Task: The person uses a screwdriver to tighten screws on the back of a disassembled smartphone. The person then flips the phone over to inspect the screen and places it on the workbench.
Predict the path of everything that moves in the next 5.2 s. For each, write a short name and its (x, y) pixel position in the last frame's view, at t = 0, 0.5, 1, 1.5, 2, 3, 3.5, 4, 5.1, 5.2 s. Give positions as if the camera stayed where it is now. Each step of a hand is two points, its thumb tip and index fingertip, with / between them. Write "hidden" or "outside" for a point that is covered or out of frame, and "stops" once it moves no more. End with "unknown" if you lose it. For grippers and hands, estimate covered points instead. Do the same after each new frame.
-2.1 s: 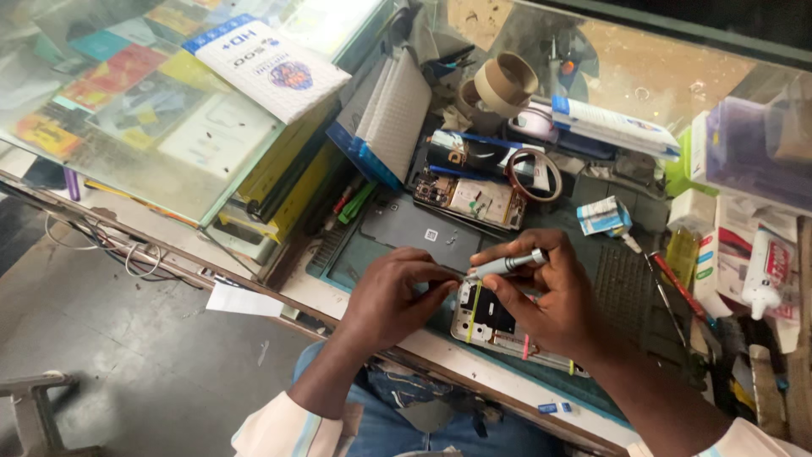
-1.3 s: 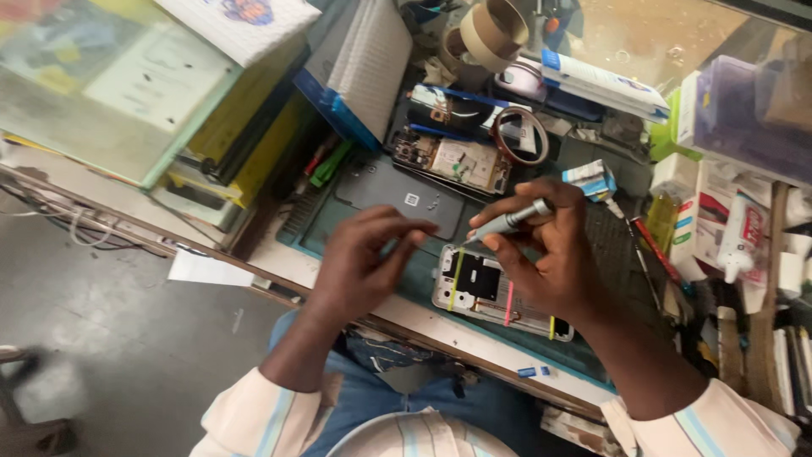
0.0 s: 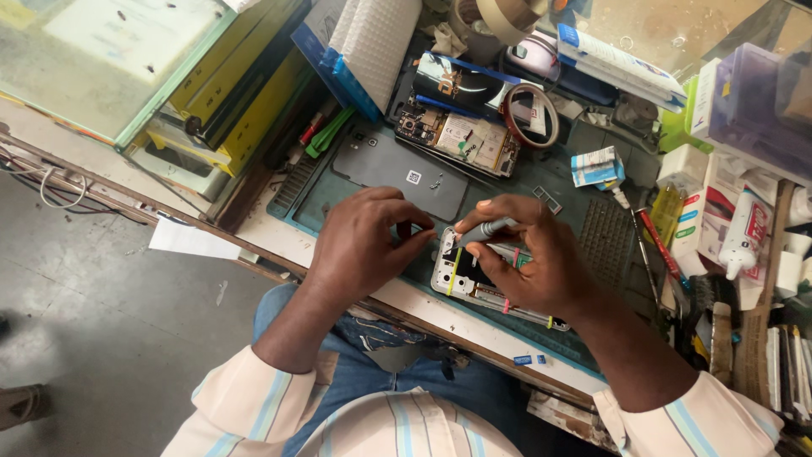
gray precision screwdriver: (485, 231) (475, 229) (471, 232) (472, 233) (476, 231) (474, 231) (475, 228) (504, 180) (490, 205) (490, 204)
left hand: (428, 237)/(423, 230) (432, 241)/(423, 232) (432, 243)/(429, 233) (432, 246)/(433, 238) (434, 247)/(432, 239) (441, 252)/(435, 241) (440, 250)/(435, 238) (441, 250)/(435, 243) (431, 222)/(425, 214) (429, 222)/(425, 215)
right hand: (475, 252)/(483, 209) (468, 245)/(464, 194) (464, 254)/(461, 198) (463, 256)/(457, 201) (466, 253)/(465, 199) (462, 257)/(467, 197) (471, 249)/(470, 193) (497, 193)/(514, 159) (495, 218)/(514, 198) (494, 218)/(512, 197)

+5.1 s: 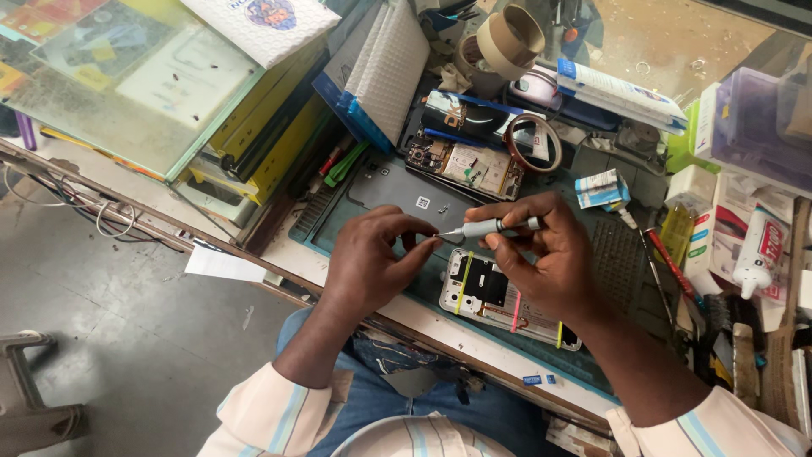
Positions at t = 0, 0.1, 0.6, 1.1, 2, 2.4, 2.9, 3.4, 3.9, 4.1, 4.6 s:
gray precision screwdriver: (490, 227) (490, 227) (490, 229) (502, 240) (463, 279) (466, 287) (466, 284) (462, 287) (464, 285) (468, 277) (467, 278)
left hand: (435, 243)/(430, 236) (434, 243)/(431, 237) (436, 253)/(436, 248) (434, 257)/(442, 232) (430, 266)/(433, 239) stops
right hand: (495, 239)/(511, 221) (494, 240)/(510, 220) (485, 241)/(497, 199) (487, 252)/(505, 204) (462, 298)/(449, 240) (444, 313)/(438, 260) (451, 306)/(436, 260) (454, 313)/(435, 255) (457, 311)/(443, 255) (461, 309)/(461, 254) (460, 306)/(450, 245)

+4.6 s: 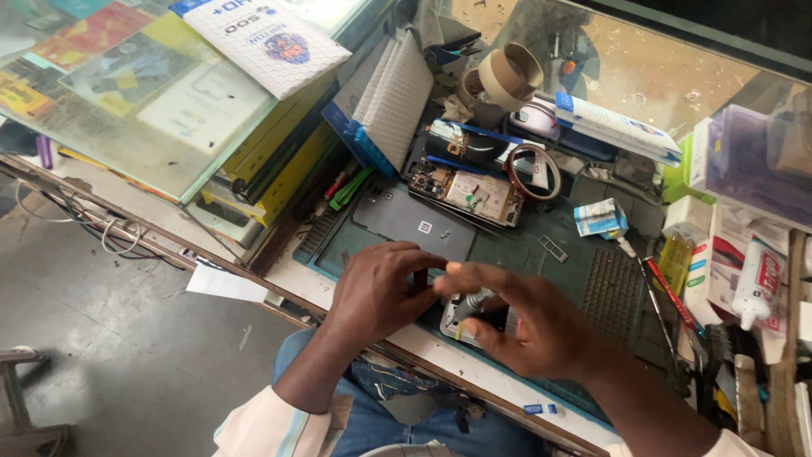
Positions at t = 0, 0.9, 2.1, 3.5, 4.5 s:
gray precision screwdriver: (472, 302) (517, 228) (508, 233) (500, 253) (512, 252)
left hand: (438, 290)/(440, 266) (458, 338)/(453, 285) (463, 282)/(438, 233) (440, 271)/(440, 266) (443, 266)/(451, 249)
right hand: (465, 330)/(456, 269) (512, 239)/(525, 209) (504, 247)/(515, 223) (500, 266)/(512, 241) (505, 265)/(526, 224)

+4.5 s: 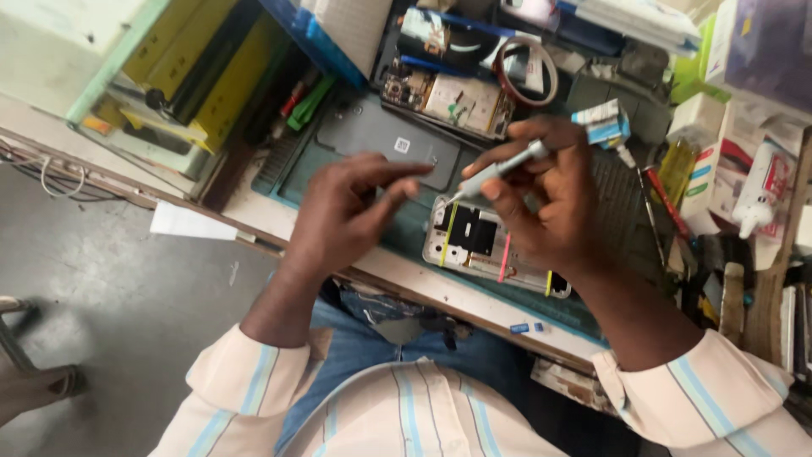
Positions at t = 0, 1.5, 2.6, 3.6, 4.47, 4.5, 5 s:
gray precision screwdriver: (497, 169) (447, 223) (442, 232) (446, 222) (486, 165) (489, 158) (483, 154)
left hand: (419, 190)/(427, 170) (415, 214)/(416, 190) (414, 221)/(420, 205) (418, 217)/(415, 207) (412, 211)/(421, 195) (410, 208)/(421, 190) (399, 208)/(411, 167)
right hand: (489, 185)/(514, 133) (438, 247)/(427, 198) (433, 258)/(420, 203) (446, 250)/(431, 190) (472, 182)/(491, 129) (476, 173)/(499, 122) (478, 166)/(495, 128)

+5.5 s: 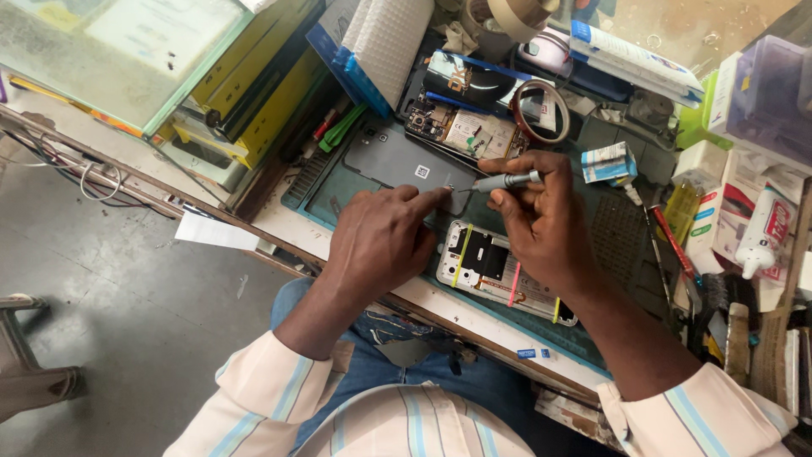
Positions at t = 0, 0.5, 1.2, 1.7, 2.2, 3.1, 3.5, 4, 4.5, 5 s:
gray precision screwdriver: (501, 182) (499, 180) (499, 191) (494, 196) (495, 197) (524, 196) (511, 212) (511, 220) (532, 208) (494, 233)
left hand: (422, 229)/(441, 194) (422, 229)/(438, 185) (438, 222)/(438, 201) (434, 219)/(434, 214) (436, 219)/(437, 211) (438, 221)/(438, 217) (439, 228)/(437, 222) (444, 234)/(444, 228) (429, 281)/(442, 276) (416, 291)/(421, 281)
right hand: (499, 193)/(515, 163) (497, 193)/(511, 168) (495, 200)/(515, 173) (490, 206)/(512, 176) (490, 211)/(511, 180) (514, 206)/(543, 168) (498, 228)/(507, 182) (497, 236)/(507, 189) (518, 222)/(535, 174) (485, 247)/(496, 201)

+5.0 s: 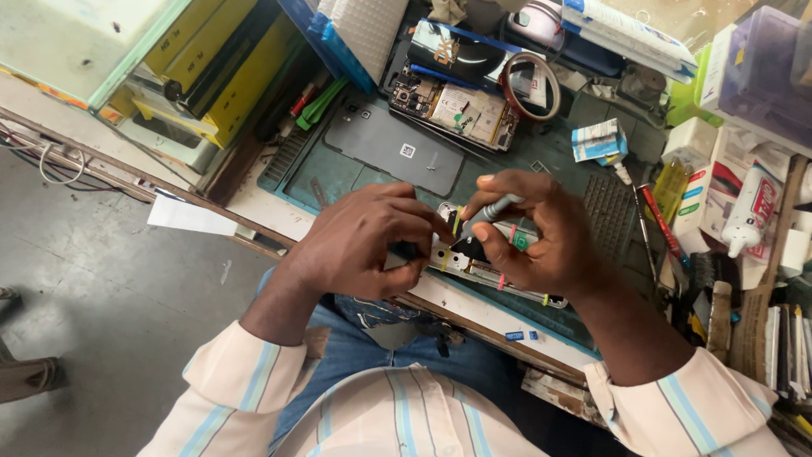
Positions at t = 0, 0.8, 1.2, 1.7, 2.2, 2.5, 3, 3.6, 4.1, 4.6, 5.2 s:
gray precision screwdriver: (487, 213) (473, 219) (480, 225) (486, 224) (489, 225) (496, 214) (494, 218) (507, 214) (506, 214) (499, 213) (521, 213)
left hand: (406, 275)/(412, 264) (406, 275)/(411, 265) (416, 267)/(417, 263) (421, 263)/(422, 258) (429, 257)/(432, 252) (437, 256)/(438, 249) (438, 258)/(443, 247) (448, 243)/(450, 235) (446, 240)/(450, 232) (442, 239)/(448, 231) (459, 253)/(468, 173)
right hand: (478, 228)/(489, 179) (474, 235)/(463, 188) (461, 252)/(460, 193) (461, 255)/(462, 189) (463, 257)/(464, 194) (473, 250)/(473, 182) (467, 251)/(466, 187) (480, 237)/(508, 175) (482, 237)/(507, 181) (477, 235)/(501, 181) (494, 232)/(518, 175)

